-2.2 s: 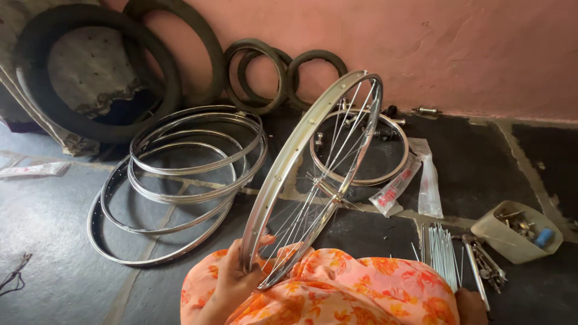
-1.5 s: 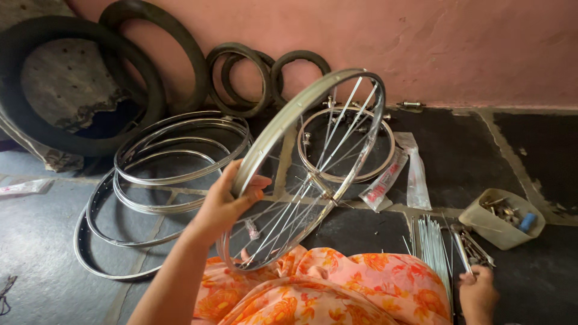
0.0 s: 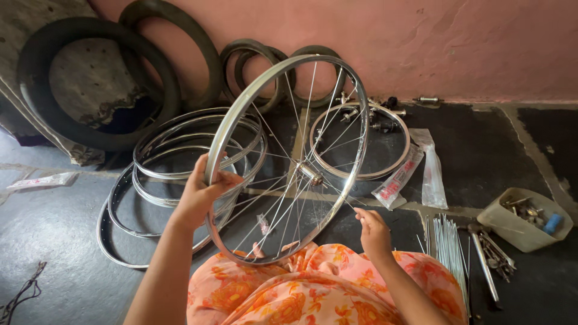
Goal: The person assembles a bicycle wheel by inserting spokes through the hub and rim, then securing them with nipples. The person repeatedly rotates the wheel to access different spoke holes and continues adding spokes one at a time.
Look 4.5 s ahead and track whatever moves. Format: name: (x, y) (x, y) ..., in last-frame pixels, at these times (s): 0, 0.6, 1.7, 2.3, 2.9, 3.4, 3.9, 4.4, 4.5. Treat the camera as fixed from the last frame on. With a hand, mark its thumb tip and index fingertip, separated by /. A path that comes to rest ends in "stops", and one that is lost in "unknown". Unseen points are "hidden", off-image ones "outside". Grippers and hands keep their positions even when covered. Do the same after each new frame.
partly spoked silver bicycle wheel: (291, 162) (308, 174) (311, 185) (310, 186) (309, 183) (303, 183) (306, 186) stops
thin steel spoke: (336, 191) (314, 166) (341, 188) (339, 188) (342, 196) (330, 192) (338, 196) (347, 200) (348, 200)
left hand: (229, 187)/(225, 155) (266, 227)/(261, 193) (308, 160)/(310, 159) (312, 184)/(323, 160) (319, 177)/(321, 174) (328, 175)/(314, 175) (328, 182)/(318, 179) stops
right hand: (363, 217)/(356, 208) (337, 185)/(342, 177) (335, 205)/(341, 189) (346, 199)/(341, 182) (346, 192)/(350, 177) (340, 193)/(336, 185) (345, 198)/(341, 190) (343, 200)/(338, 191) (348, 200)/(344, 189)

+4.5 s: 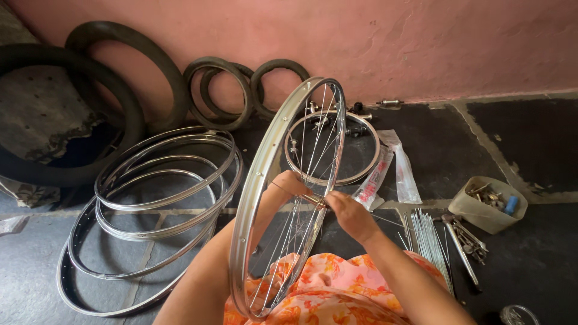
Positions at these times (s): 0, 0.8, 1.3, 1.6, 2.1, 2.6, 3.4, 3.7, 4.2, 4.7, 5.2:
partly spoked silver bicycle wheel: (291, 199) (283, 194) (278, 195) (284, 194) (297, 196) (289, 195) (286, 196) (282, 196) (278, 187) (292, 188) (288, 194)
thin steel spoke: (334, 206) (336, 205) (338, 205) (319, 195) (292, 182) (273, 168) (289, 158) (285, 154) (267, 181) (273, 185) hidden
left hand: (310, 194)/(301, 189) (294, 195)/(297, 182) (291, 192)/(295, 183) (296, 193)/(299, 188) (280, 172)/(286, 174) (242, 142)/(245, 138) (299, 110)/(298, 103) (275, 111)/(286, 104) (209, 151)/(240, 151) (268, 216)/(278, 183) (248, 243)/(267, 214)
right hand: (334, 206)/(328, 196) (361, 218)/(359, 211) (369, 221)/(366, 215) (347, 207)/(344, 200) (324, 212)/(325, 192) (320, 211)/(319, 190) (319, 207)/(315, 190) (317, 207)/(313, 189) (311, 186)/(311, 184) (322, 190)/(318, 186) (388, 207)/(386, 196)

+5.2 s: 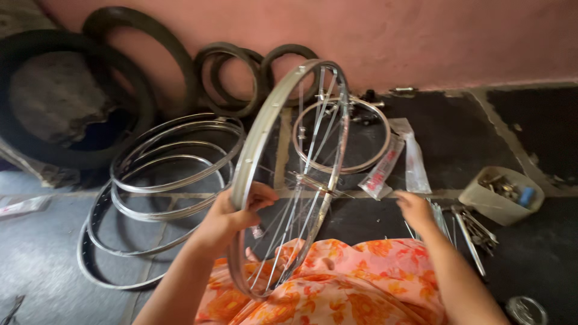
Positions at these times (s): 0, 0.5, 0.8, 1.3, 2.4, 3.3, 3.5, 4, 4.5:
partly spoked silver bicycle wheel: (292, 180) (275, 178) (281, 180) (286, 183) (294, 181) stops
small clear jar of spoke nipples: (525, 311) (516, 308) (491, 273) (458, 224) (399, 213) stops
left hand: (252, 225)/(271, 198) (233, 225)/(248, 202) (238, 229)/(254, 206) (248, 232)/(264, 209) (258, 248)/(277, 225) (251, 243)/(268, 222) stops
right hand: (395, 198)/(394, 186) (518, 284)/(519, 291) (513, 291)/(523, 299) (451, 232)/(452, 227) (394, 217)/(393, 216) (378, 209)/(377, 211) (369, 215)/(370, 219) (371, 219)/(371, 221) (398, 207)/(394, 207)

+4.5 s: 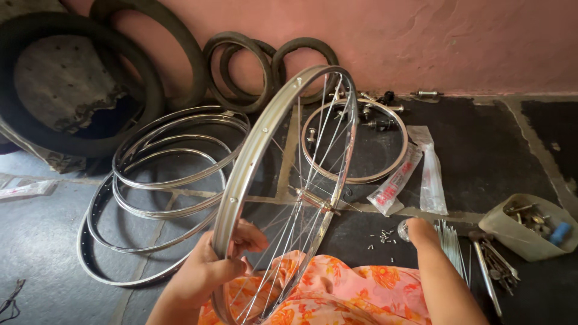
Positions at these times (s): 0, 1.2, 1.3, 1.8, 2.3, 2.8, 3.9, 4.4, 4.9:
partly spoked silver bicycle wheel: (288, 197) (289, 196) (292, 196) (286, 194) (286, 198) (298, 201) (311, 186) (304, 185) (326, 193)
small clear jar of spoke nipples: (408, 230) (408, 230) (408, 230) (407, 231) (447, 247) outside hidden hidden hidden
left hand: (239, 268)/(260, 243) (238, 267)/(259, 245) (240, 273)/(263, 247) (237, 268)/(257, 245) (240, 261)/(262, 236) (262, 267)/(283, 238) (268, 257)/(299, 209) (285, 231)/(306, 186) (324, 219)/(351, 193)
right hand: (407, 222)/(403, 221) (380, 226)/(380, 228) (378, 226)/(378, 228) (406, 223)/(404, 220) (446, 249)/(449, 246) outside (365, 239)/(366, 240) (370, 249)/(370, 238) (318, 303)/(318, 298)

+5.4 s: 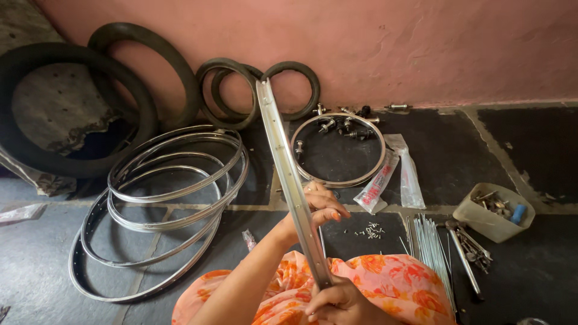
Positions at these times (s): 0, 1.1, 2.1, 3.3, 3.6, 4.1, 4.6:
partly spoked silver bicycle wheel: (294, 185) (312, 193) (306, 196) (302, 198) (301, 198) stops
single metal spoke nipple: hidden hidden hidden hidden (356, 207) (368, 225) (370, 233)
left hand: (340, 217)/(343, 214) (348, 211)/(351, 213) (346, 230)/(348, 230) (338, 235)/(338, 236) (342, 233)/(345, 234) (348, 232)/(354, 232) (344, 228)/(351, 228)
right hand: (314, 318)/(311, 314) (361, 299)/(358, 291) (378, 180)/(376, 177) (278, 110)/(277, 100) (358, 208)/(359, 198) (363, 237)/(367, 229) (380, 240)/(380, 231)

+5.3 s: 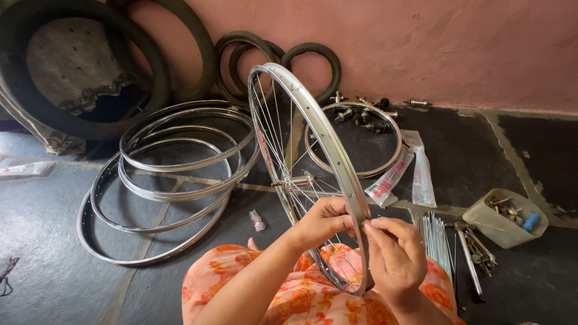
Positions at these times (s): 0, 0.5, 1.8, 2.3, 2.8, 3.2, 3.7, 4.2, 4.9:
right hand: (368, 229)/(368, 222) (373, 231)/(374, 224) (370, 225)/(370, 219) (370, 224)/(369, 218) (376, 227)/(378, 221) (371, 225)/(374, 219) (369, 223)/(369, 218) (374, 237)/(364, 220) (368, 248)/(380, 226)

